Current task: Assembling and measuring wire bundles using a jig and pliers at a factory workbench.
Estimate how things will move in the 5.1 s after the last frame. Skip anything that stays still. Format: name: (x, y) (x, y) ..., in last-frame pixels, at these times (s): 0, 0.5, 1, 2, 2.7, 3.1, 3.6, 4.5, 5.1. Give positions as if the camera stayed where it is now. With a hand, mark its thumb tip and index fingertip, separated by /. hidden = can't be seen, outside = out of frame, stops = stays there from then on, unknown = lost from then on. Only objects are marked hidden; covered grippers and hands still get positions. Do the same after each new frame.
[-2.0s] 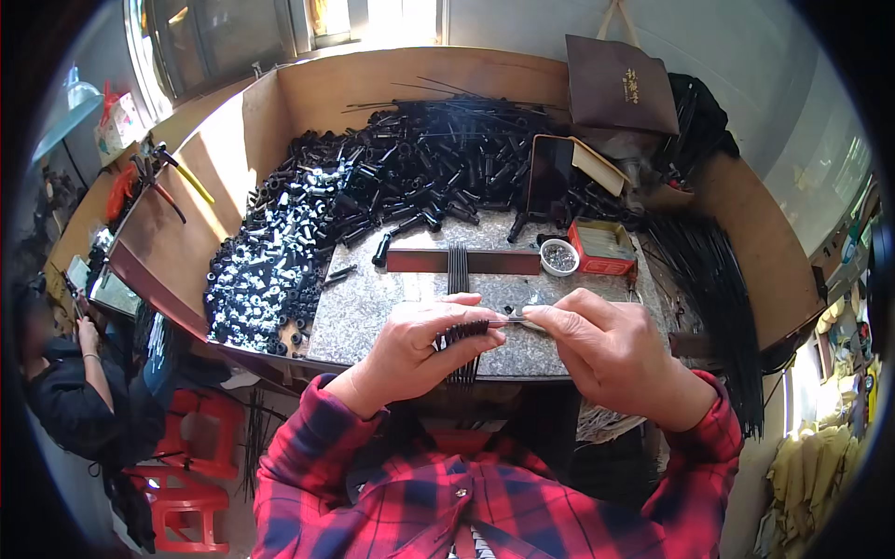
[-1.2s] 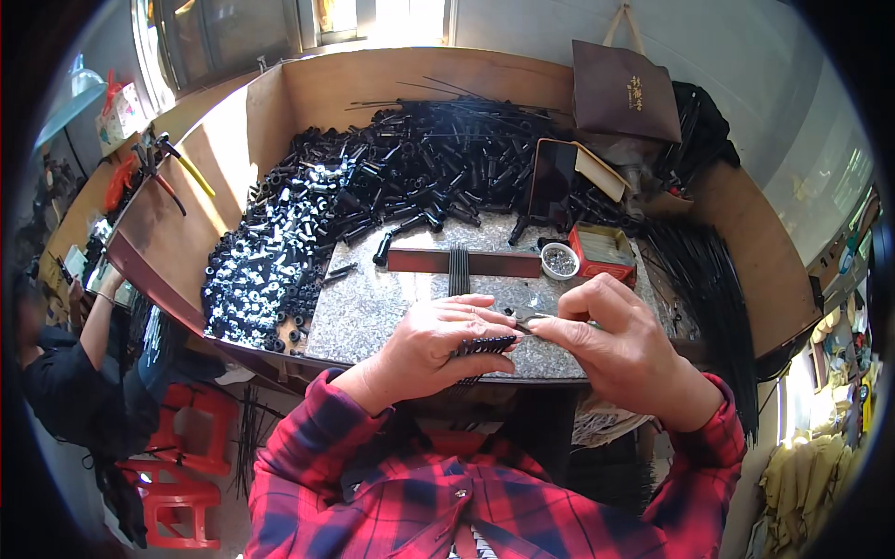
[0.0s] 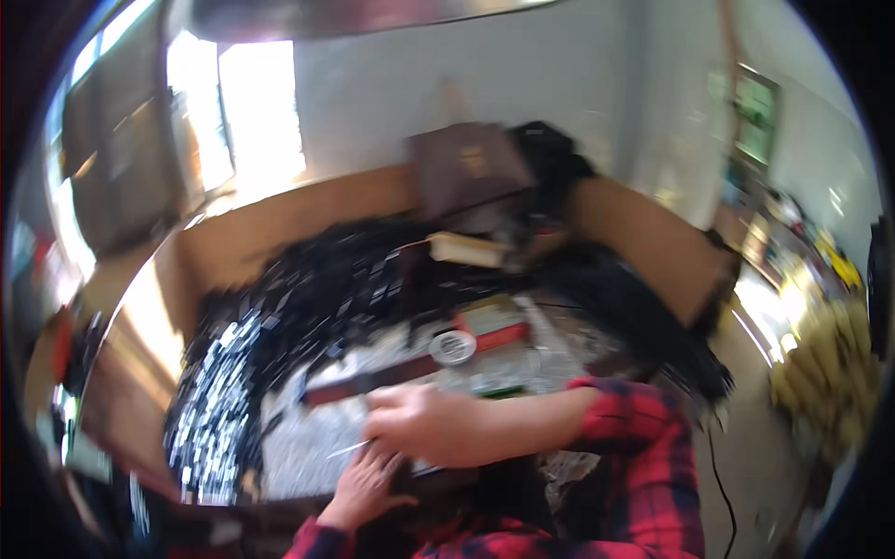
bundle of black umbrella ribs: (369, 442) (358, 434) (382, 417) (357, 457) (411, 443) (399, 439) (404, 457) (409, 481) (405, 484)
left hand: (420, 499)/(405, 450) (404, 481)/(393, 436) (405, 433)/(398, 423) (360, 462)/(374, 448) (348, 465)/(349, 455) (395, 444)/(368, 385) (413, 475)/(416, 446) (369, 447)/(363, 430) (334, 437)/(317, 417)
right hand: (389, 447)/(383, 437) (355, 408)/(359, 398) (302, 157)/(298, 117) (430, 383)/(412, 396) (401, 474)/(406, 471) (402, 491)/(396, 483) (417, 486)/(401, 475) (395, 456)/(388, 455) (390, 454)/(391, 461)

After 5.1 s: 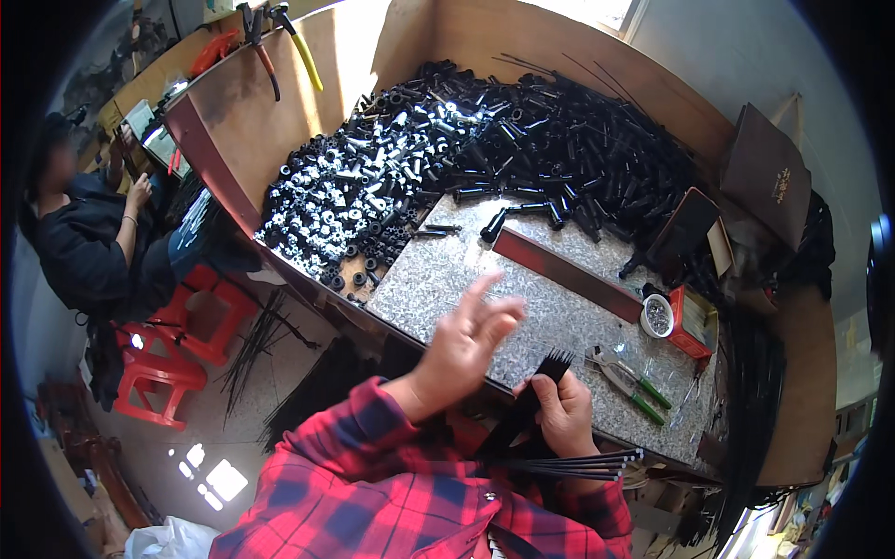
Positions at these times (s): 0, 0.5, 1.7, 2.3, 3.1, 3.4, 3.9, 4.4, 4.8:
small black plastic notch cap: hidden hidden (518, 326) (527, 326) (534, 333) (536, 334) (534, 338) stops
left hand: (506, 315)/(502, 277) (373, 199)/(377, 189) (514, 325)/(526, 303) (524, 322)/(537, 300) (530, 328)/(544, 309) (530, 330)/(546, 312) (520, 346)/(537, 325) (524, 364)/(536, 342) (521, 365)/(535, 348)
right hand: (538, 374)/(527, 377) (537, 375)/(523, 386) (533, 375)/(519, 386) (532, 373)/(518, 384) (527, 375)/(516, 372) (526, 375)/(515, 375) (525, 375)/(515, 380) (518, 383)/(516, 378) (518, 387)/(516, 375)

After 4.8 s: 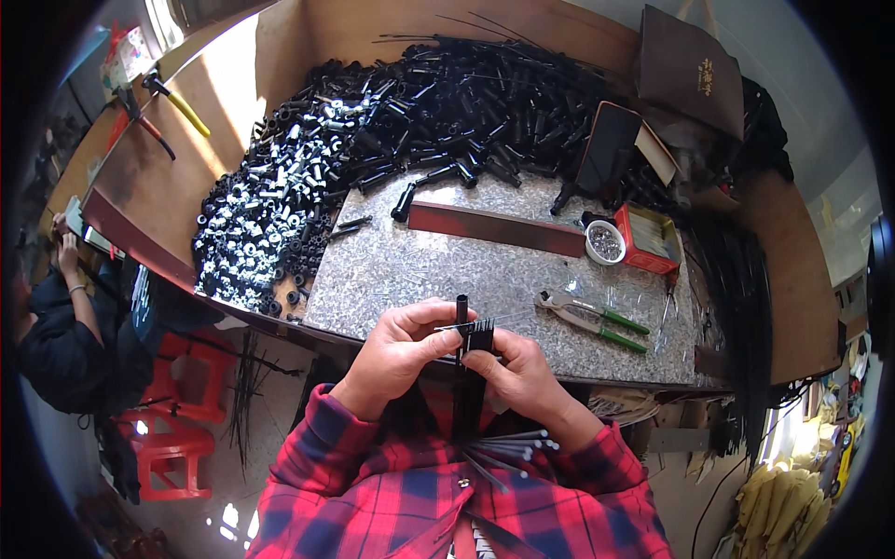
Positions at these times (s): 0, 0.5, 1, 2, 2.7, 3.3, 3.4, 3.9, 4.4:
bundle of black umbrella ribs: (470, 387) (468, 384) (467, 384) (465, 389) (467, 390) (465, 380) (463, 378) (456, 373) (453, 373)
small black plastic notch cap: (461, 312) (455, 305) (444, 304) (434, 306) (443, 313) (457, 305) (458, 303) stops
left hand: (457, 336)/(469, 314) (447, 328)/(461, 314) (430, 323)/(456, 312) (425, 330)/(447, 316) (430, 334)/(459, 325) (438, 320)/(469, 311) (441, 317)/(471, 311) (444, 316)/(477, 299) (447, 318)/(480, 300)
right hand: (465, 358)/(462, 346) (459, 353)/(465, 353) (458, 352)/(461, 359) (453, 352)/(459, 354) (455, 355)/(442, 349) (464, 348)/(466, 348) (469, 348)/(470, 350) (470, 217)/(466, 195) (395, 186)/(394, 185)

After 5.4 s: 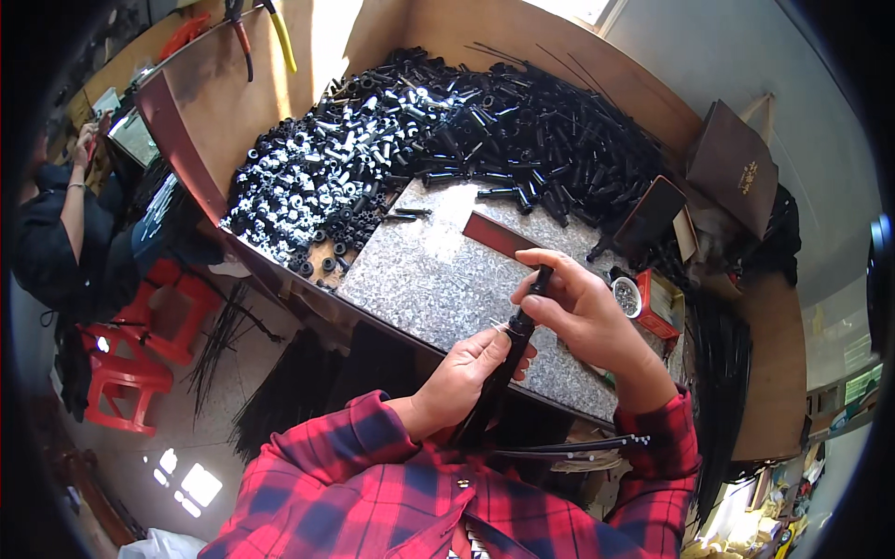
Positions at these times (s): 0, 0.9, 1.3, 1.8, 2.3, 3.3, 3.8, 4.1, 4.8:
bundle of black umbrella ribs: (492, 393) (496, 385) (495, 388) (491, 384) (488, 388) (484, 388) (475, 392) (472, 391) (471, 379)
black plastic runner tube: (531, 299) (524, 297) (525, 301) (522, 297) (519, 300) (500, 294) (487, 297) stops
left hand: (504, 333)/(530, 345) (504, 333)/(531, 344) (503, 335)/(530, 349) (499, 332)/(524, 344) (494, 330)/(520, 341) (483, 326)/(511, 325) (466, 331)/(489, 317) (462, 329)/(485, 316) (476, 343)/(501, 321)
right hand: (525, 306)/(521, 263) (523, 307)/(523, 276) (519, 307)/(521, 275) (515, 305)/(513, 274) (510, 351)/(510, 314) (492, 351)/(494, 361) (478, 359)/(480, 371) (486, 357)/(479, 370) (491, 357)/(483, 371)

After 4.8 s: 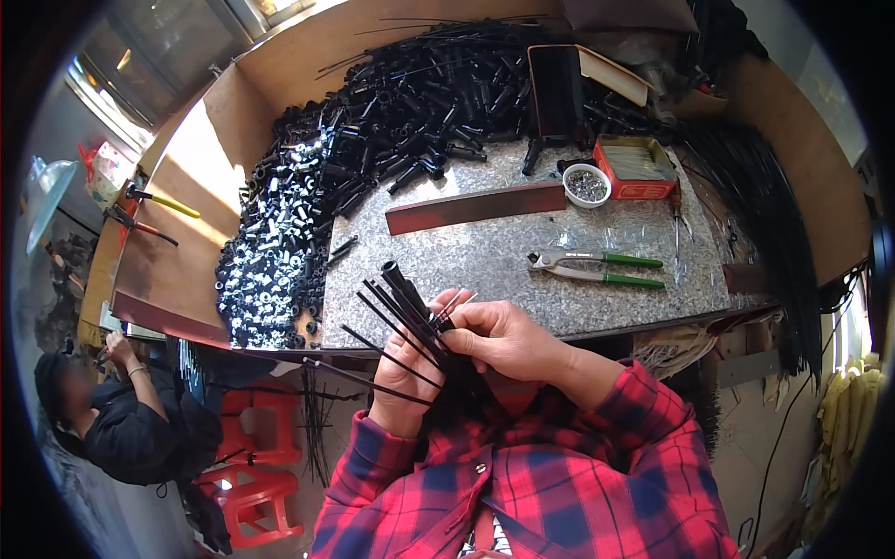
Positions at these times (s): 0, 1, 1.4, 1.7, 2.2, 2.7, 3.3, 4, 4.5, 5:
bundle of black umbrella ribs: (441, 363) (429, 360) (426, 362) (427, 360) (427, 357) (381, 338) (330, 346) (335, 357) (319, 362) (290, 353)
black plastic runner tube: (404, 291) (389, 293) (387, 297) (392, 294) (390, 297) (355, 283) (318, 316) (330, 329) (309, 329) (285, 340)
left hand: (421, 332)/(450, 294) (409, 328)/(437, 292) (405, 328)/(431, 290) (406, 329)/(423, 287) (413, 337)/(440, 291) (325, 322)/(366, 284) (350, 339)/(334, 328) (346, 359)/(345, 324) (327, 355)/(327, 320) (324, 341)/(297, 326)
right hand: (444, 336)/(450, 351) (428, 337)/(425, 347) (427, 336)/(435, 347) (432, 337)/(427, 343) (432, 344)/(446, 349) (394, 333)/(401, 333) (368, 356)/(385, 351) (367, 357)/(382, 357) (352, 355)/(371, 357) (332, 357)/(349, 353)

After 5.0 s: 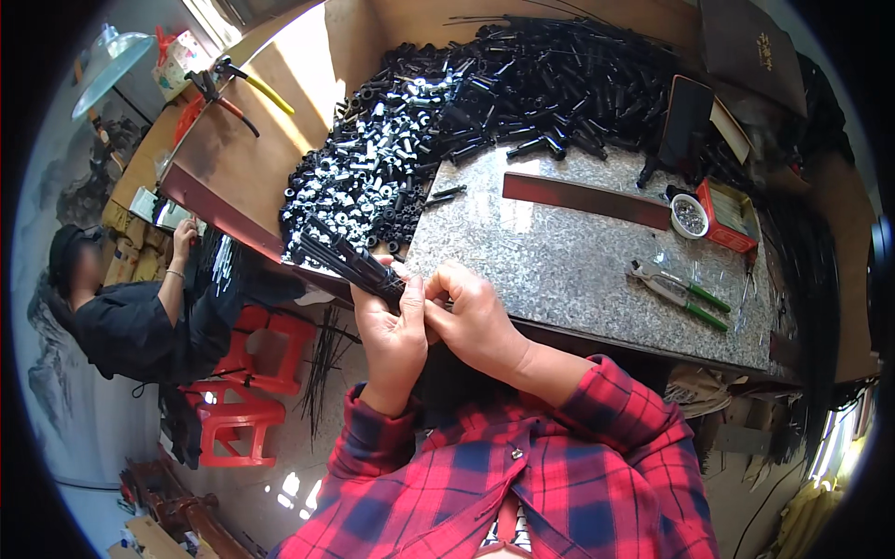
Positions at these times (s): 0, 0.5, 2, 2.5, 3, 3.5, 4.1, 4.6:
bundle of black umbrella ribs: (371, 284) (364, 287) (406, 303) (420, 306) (433, 303) (439, 312) (459, 309) (460, 317)
green-handled pliers: (681, 291) (681, 291) (681, 291) (681, 291) (679, 292) (682, 273) (613, 294) (579, 354)
black plastic runner tube: (369, 268) (363, 275) (417, 305) (432, 305) (446, 301) (451, 311) (471, 311) (474, 318)
left hand: (415, 282)/(388, 257) (418, 289)/(398, 273) (473, 311)/(461, 305) (484, 307)/(464, 300) (507, 309)/(484, 306) (514, 322)/(491, 312) (531, 362)/(490, 278) (511, 373)/(513, 308)
right hand: (416, 301)/(435, 301) (421, 307)/(434, 308) (504, 305)/(504, 265) (637, 273)/(644, 244) (682, 310)/(696, 298) (678, 303)/(697, 296) (623, 294)/(643, 279) (589, 376)/(606, 360)

